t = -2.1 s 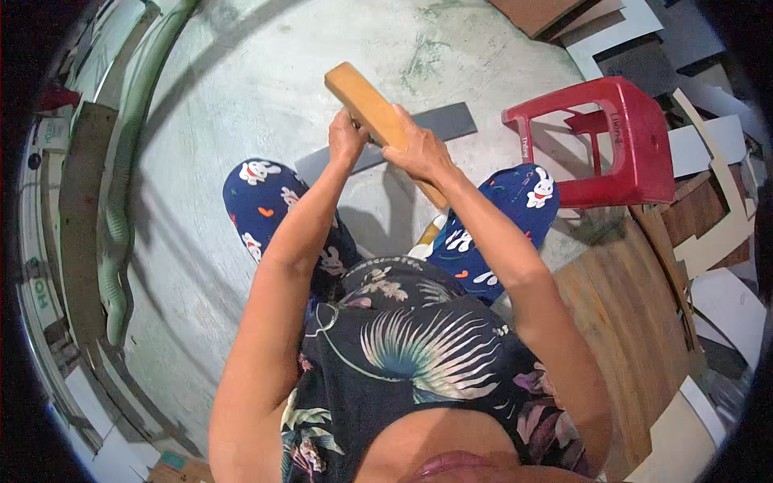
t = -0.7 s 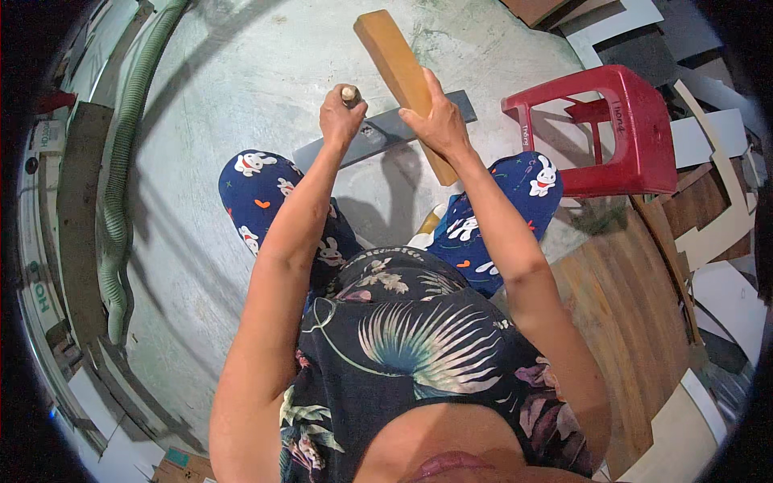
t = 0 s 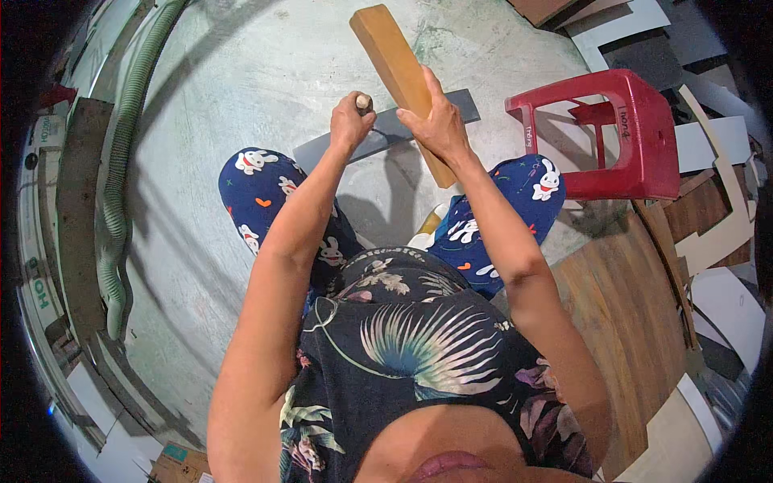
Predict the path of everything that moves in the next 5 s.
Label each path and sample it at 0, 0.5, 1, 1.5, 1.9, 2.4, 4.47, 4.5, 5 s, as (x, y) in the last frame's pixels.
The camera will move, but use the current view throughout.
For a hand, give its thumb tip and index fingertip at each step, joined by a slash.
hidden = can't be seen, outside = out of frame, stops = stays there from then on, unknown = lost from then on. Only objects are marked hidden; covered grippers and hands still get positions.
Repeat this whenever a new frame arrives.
long wooden beam: (407, 88) (399, 115) (439, 88) (495, 60) (508, 46) (667, 100) hidden hidden (687, 153)
chisel with wooden handle: (364, 106) (360, 105) (332, 126) (279, 190) (272, 182) hidden hidden hidden hidden
gray board with a hole: (386, 129) (386, 129) (386, 129) (386, 129) (391, 120) (394, 120) (398, 111) (398, 112) (391, 120)
small wooden block: hidden hidden hidden hidden hidden hidden (449, 317) (452, 319) (501, 287)
small wooden block: hidden hidden hidden hidden hidden hidden (459, 326) (462, 327) (516, 290)
left hand: (370, 112)/(363, 100) (373, 107)/(362, 99) (351, 125)/(347, 120) (296, 179)/(287, 176) (328, 168)/(316, 129) (330, 160)/(320, 130) (374, 133)/(365, 105) (376, 134)/(366, 106) (364, 152)/(347, 118)
right hand: (401, 114)/(426, 67) (397, 134)/(407, 87) (426, 103)/(452, 69) (468, 76)/(500, 57) (462, 68)/(510, 48) (613, 95)/(638, 90) (436, 329)/(467, 325) (437, 329)/(469, 326) (479, 296)/(521, 288)

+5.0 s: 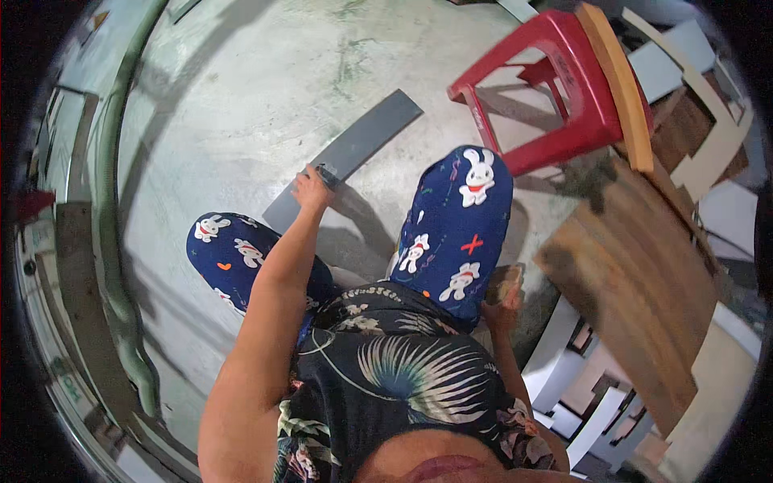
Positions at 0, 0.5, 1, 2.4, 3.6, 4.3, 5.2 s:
long wooden beam: (620, 85) (620, 85) (620, 85) (620, 85) (620, 85) (620, 85) (596, 72)
chisel with wooden handle: hidden hidden hidden hidden hidden (261, 275) (241, 287)
gray board with a hole: (341, 157) (371, 167) (367, 150) (373, 169) (319, 179) stops
small wooden block: (496, 284) (439, 244) (374, 201) (324, 217) stops
small wooden block: (512, 283) (457, 220) (382, 146) (387, 163) (327, 183) stops
left hand: (329, 193)/(306, 166) (336, 219)/(320, 184) (335, 201)/(320, 166) (336, 221)/(322, 191) (176, 178)/(148, 173) (300, 270)/(297, 268) (263, 296)/(259, 288)
right hand: (476, 298)/(517, 279) (463, 234)/(469, 204) (391, 214)/(374, 182) (412, 187)/(422, 180) (393, 186)/(393, 189) (506, 155)/(494, 157) (601, 107)/(631, 102)

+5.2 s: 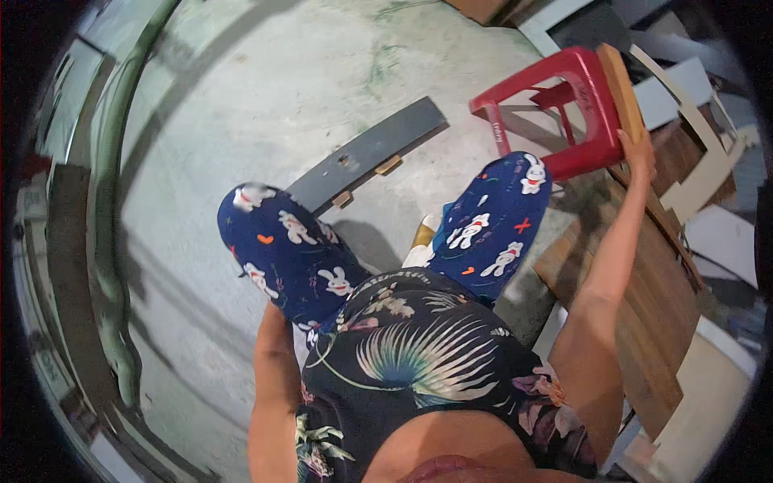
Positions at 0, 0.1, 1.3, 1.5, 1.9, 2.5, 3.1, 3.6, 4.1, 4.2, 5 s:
long wooden beam: (623, 103) (621, 100) (489, 18) (471, 2) (451, 19) (427, 34) (422, 91) (406, 92) (392, 93) (388, 92) (384, 110)
chisel with wooden handle: (238, 275) (234, 277) (337, 110) (364, 120) (375, 144) (375, 147) (368, 140) (368, 141) (371, 140) (363, 135) (357, 138)
left hand: (262, 285)/(257, 277) (229, 236)/(224, 229) (345, 110)/(330, 92) (377, 125)/(369, 98) (399, 148)/(392, 124) (400, 151)/(390, 134) (385, 141)/(375, 122) (383, 137)/(373, 121) (388, 140)/(377, 122) (380, 138)/(370, 122) (369, 137)/(359, 123)
right hand: (623, 133)/(645, 132) (616, 125)/(637, 124) (496, 40)/(467, 32) (477, 37)/(457, 28) (458, 47)/(453, 41) (436, 69)/(443, 46) (423, 77)/(416, 93) (408, 90)/(409, 94) (401, 104)/(404, 101) (400, 111)/(405, 103) (401, 133)/(406, 109)

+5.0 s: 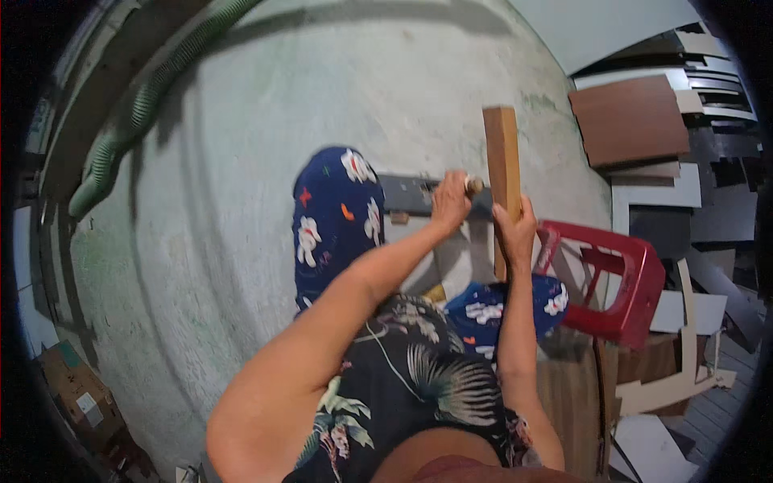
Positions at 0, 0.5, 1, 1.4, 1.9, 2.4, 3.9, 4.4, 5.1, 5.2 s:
long wooden beam: (505, 187) (507, 206) (501, 210) (504, 205) (513, 197) (509, 201) (512, 197) (494, 206) (522, 207) (522, 205)
chisel with wooden handle: (454, 186) (460, 195) (458, 191) (457, 186) (457, 184) (461, 190) (454, 179) (454, 182) (463, 201) (463, 200)
left hand: (462, 192)/(465, 178) (467, 199)/(470, 187) (465, 197)/(467, 185) (465, 190)/(466, 175) (463, 193)/(463, 174) (472, 195)/(472, 183) (466, 181)/(461, 166) (464, 187)/(464, 171) (475, 208)/(474, 192) (475, 206)/(473, 192)
right hand: (495, 210)/(508, 197) (498, 226)/(516, 207) (491, 229)/(512, 202) (493, 225)/(515, 199) (496, 221)/(520, 195) (497, 221)/(522, 196) (494, 222)/(521, 197) (492, 221)/(519, 196) (506, 226)/(535, 204) (505, 226)/(535, 204)

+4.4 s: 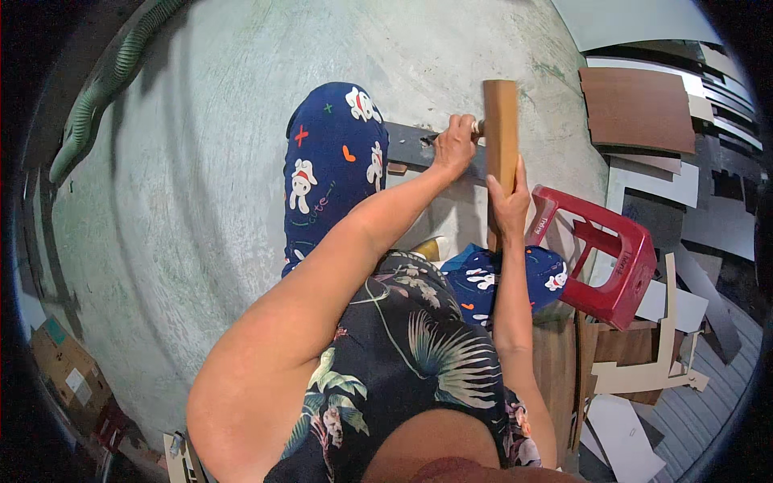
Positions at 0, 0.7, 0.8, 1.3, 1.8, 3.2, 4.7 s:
long wooden beam: (501, 163) (530, 169) (530, 167) (526, 166) (533, 167) (530, 167) (538, 167)
chisel with wooden handle: (457, 133) (464, 154) (464, 153) (465, 146) stops
left hand: (467, 139)/(469, 123) (476, 162)/(477, 147) (476, 161)/(476, 146) (477, 152)/(477, 137) stops
right hand: (498, 178)/(528, 157) (512, 186)/(543, 167) (511, 185)/(543, 167) (509, 183)/(541, 166) (510, 186)/(542, 169) (512, 184)/(542, 169) (516, 183)/(552, 171)

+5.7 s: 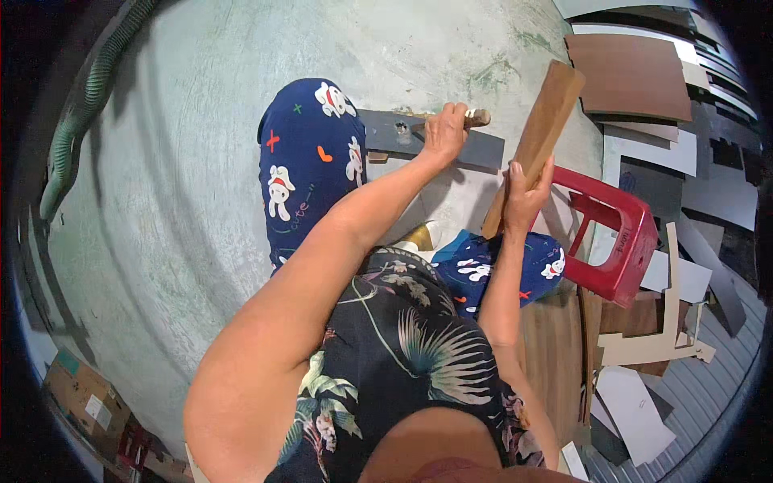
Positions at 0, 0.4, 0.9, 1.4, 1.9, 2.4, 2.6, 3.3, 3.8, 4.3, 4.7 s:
long wooden beam: (534, 149) (534, 148) (534, 153) (523, 146) (521, 147) (532, 147) (500, 156) (509, 162) (445, 218) (444, 215) (432, 203)
chisel with wooden handle: (451, 122) (450, 122) (449, 123) (451, 122) (449, 122) (451, 123) (449, 125) (449, 121) (439, 111) (439, 121) (441, 120)
left hand: (460, 127)/(462, 114) (460, 126)/(461, 114) (459, 127)/(460, 113) (461, 125)/(464, 114) (462, 126)/(462, 114) (463, 127)/(462, 116) (462, 132)/(462, 116) (462, 129)/(463, 111) (448, 114)/(451, 102) (450, 126)/(455, 118) (451, 124)/(455, 119)
right hand: (510, 165)/(540, 150) (509, 166)/(541, 151) (508, 165)/(536, 151) (505, 162)/(533, 147) (503, 163)/(531, 147) (506, 164)/(533, 148) (492, 164)/(511, 148) (502, 163)/(507, 159) (437, 205)/(441, 217) (427, 192)/(429, 202) (422, 189)/(422, 197)

